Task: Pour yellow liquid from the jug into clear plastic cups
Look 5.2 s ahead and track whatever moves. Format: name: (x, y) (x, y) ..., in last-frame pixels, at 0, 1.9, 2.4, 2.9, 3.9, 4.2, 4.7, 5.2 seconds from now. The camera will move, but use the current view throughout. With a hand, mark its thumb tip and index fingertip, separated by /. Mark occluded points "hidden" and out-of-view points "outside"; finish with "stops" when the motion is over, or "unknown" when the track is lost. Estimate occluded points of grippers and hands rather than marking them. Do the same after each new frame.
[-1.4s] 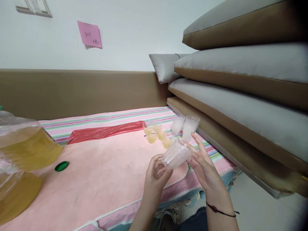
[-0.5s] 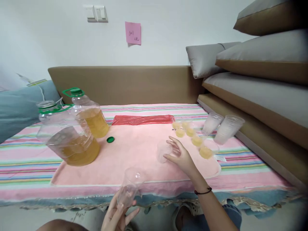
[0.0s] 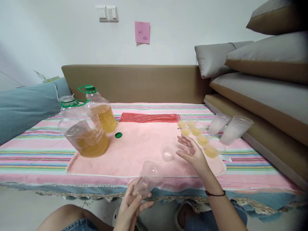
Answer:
clear plastic cup: (168, 153) (168, 153) (168, 153) (161, 154) (163, 157) stops
clear plastic cup: (147, 179) (242, 146) (237, 147) (237, 147) hidden hidden hidden hidden
uncapped plastic jug with a pink label: (84, 130) (84, 130) (84, 130) (84, 130) (84, 130) (86, 139) (86, 138) (92, 143)
right hand: (176, 151)/(181, 137) (231, 141)/(251, 137) (243, 158)/(238, 165) (204, 157)/(196, 161) (158, 166)/(154, 153) (97, 154)/(107, 132) (78, 147)/(94, 128) (84, 150)/(103, 130)

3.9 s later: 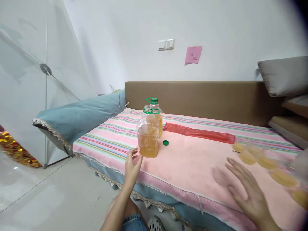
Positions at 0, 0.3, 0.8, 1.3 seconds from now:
uncapped plastic jug with a pink label: (148, 134) (148, 136) (149, 135) (159, 140)
left hand: (142, 154)/(138, 149) (144, 149)/(137, 142) (142, 150)/(136, 144) (141, 158)/(141, 147)
right hand: (229, 183)/(227, 167) (160, 151)/(167, 134) (145, 140)/(154, 128) (156, 145)/(168, 131)

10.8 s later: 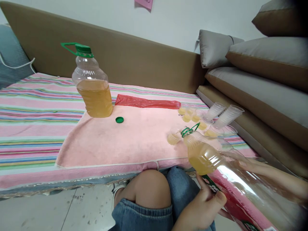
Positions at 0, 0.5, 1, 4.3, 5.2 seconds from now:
uncapped plastic jug with a pink label: (233, 183) (233, 178) (248, 184) (94, 108) (94, 108)
left hand: (224, 193)/(203, 167) (221, 187)/(202, 161) (237, 201)/(209, 151) unknown

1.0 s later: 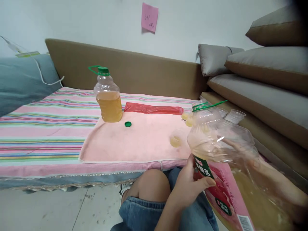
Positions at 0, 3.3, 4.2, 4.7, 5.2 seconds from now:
clear plastic cup: (176, 139) (176, 139) (177, 137) (186, 128) (195, 126)
uncapped plastic jug with a pink label: (233, 173) (105, 114) stops
right hand: (243, 157)/(226, 139) (208, 153)/(210, 144) (190, 131)/(187, 135) (196, 128)/(194, 127) (201, 126)/(201, 126)

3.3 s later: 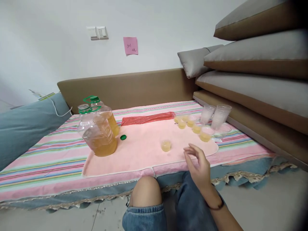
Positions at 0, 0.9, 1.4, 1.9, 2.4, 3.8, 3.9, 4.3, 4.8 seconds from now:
clear plastic cup: (166, 146) (167, 143) (176, 133) (186, 129) stops
clear plastic cup: (221, 132) (221, 132) (221, 132) (221, 132) (221, 132) (221, 132) (221, 132) (225, 130) (189, 137)
right hand: (186, 155)/(188, 146) (175, 136)/(174, 140) (181, 132)/(182, 131) (187, 128)/(190, 128) (188, 128)/(191, 128) (224, 129)/(236, 129) unknown

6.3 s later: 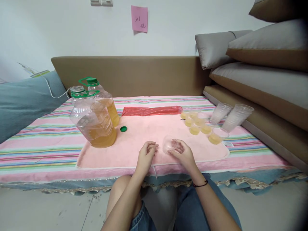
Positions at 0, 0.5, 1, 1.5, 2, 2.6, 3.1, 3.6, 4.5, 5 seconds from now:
uncapped plastic jug with a pink label: (94, 121) (94, 121) (94, 121) (94, 121) (99, 126) (101, 128) (107, 130) (166, 158) (242, 199) (237, 195)
left hand: (156, 147)/(156, 144) (157, 148)/(156, 145) (154, 148)/(153, 145) (133, 141)/(133, 138) (76, 142)/(75, 143) (73, 139)/(82, 134) (58, 140)/(77, 135) (122, 173)/(143, 142) outside/(223, 176) (212, 214)/(223, 181)
right hand: (169, 150)/(173, 141) (168, 149)/(171, 139) (166, 149)/(171, 141) (168, 151)/(174, 138) (147, 131)/(139, 129) (89, 136)/(101, 118) (88, 139)/(102, 121) (161, 167)/(165, 139) unknown

